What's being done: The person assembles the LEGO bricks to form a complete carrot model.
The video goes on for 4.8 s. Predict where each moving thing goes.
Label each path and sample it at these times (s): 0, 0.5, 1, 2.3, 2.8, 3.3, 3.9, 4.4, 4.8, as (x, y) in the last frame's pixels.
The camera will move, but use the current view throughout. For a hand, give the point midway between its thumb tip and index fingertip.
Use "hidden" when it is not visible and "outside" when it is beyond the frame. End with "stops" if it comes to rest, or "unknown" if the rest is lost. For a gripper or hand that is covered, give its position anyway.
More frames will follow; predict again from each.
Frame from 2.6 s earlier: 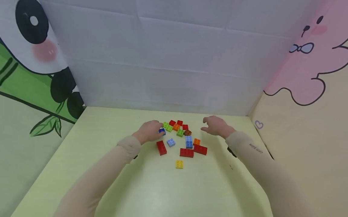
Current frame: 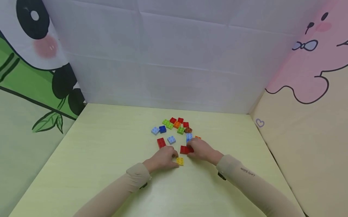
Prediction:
long red brick: (186, 149) (188, 150) (186, 152) (180, 156) stops
right hand: (182, 151) (182, 151) (181, 153) (175, 157) stops

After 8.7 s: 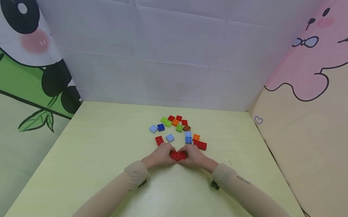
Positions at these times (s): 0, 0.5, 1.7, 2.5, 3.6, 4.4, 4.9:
long red brick: (200, 145) (200, 145) (200, 144) (199, 144) (191, 148) (188, 153) (187, 153)
right hand: (172, 157) (172, 159) (194, 145) (191, 145) (183, 149) (179, 154) (178, 155)

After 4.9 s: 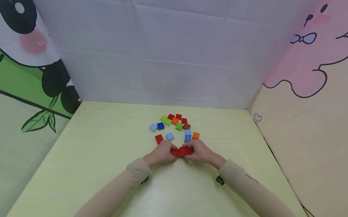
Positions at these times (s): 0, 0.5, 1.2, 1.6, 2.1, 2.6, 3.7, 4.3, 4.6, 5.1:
left hand: (173, 155) (173, 155) (173, 155) (173, 154) (173, 154) (173, 154) (173, 156) (170, 148) (164, 139) (157, 143)

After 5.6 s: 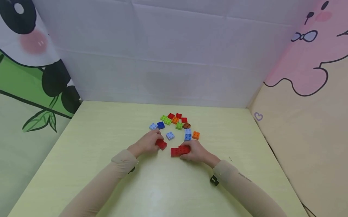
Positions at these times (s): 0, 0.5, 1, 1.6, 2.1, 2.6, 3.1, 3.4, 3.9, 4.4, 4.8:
long red brick: (161, 144) (162, 144) (166, 143) (169, 145) (171, 147) stops
left hand: (157, 144) (160, 144) (164, 144) (167, 147) (170, 148) stops

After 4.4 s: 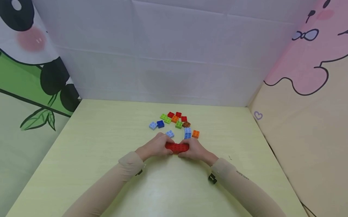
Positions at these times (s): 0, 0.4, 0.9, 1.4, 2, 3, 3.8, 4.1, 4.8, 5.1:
right hand: (173, 150) (173, 151) (173, 151) (173, 151) (172, 150) (177, 148) (189, 133) stops

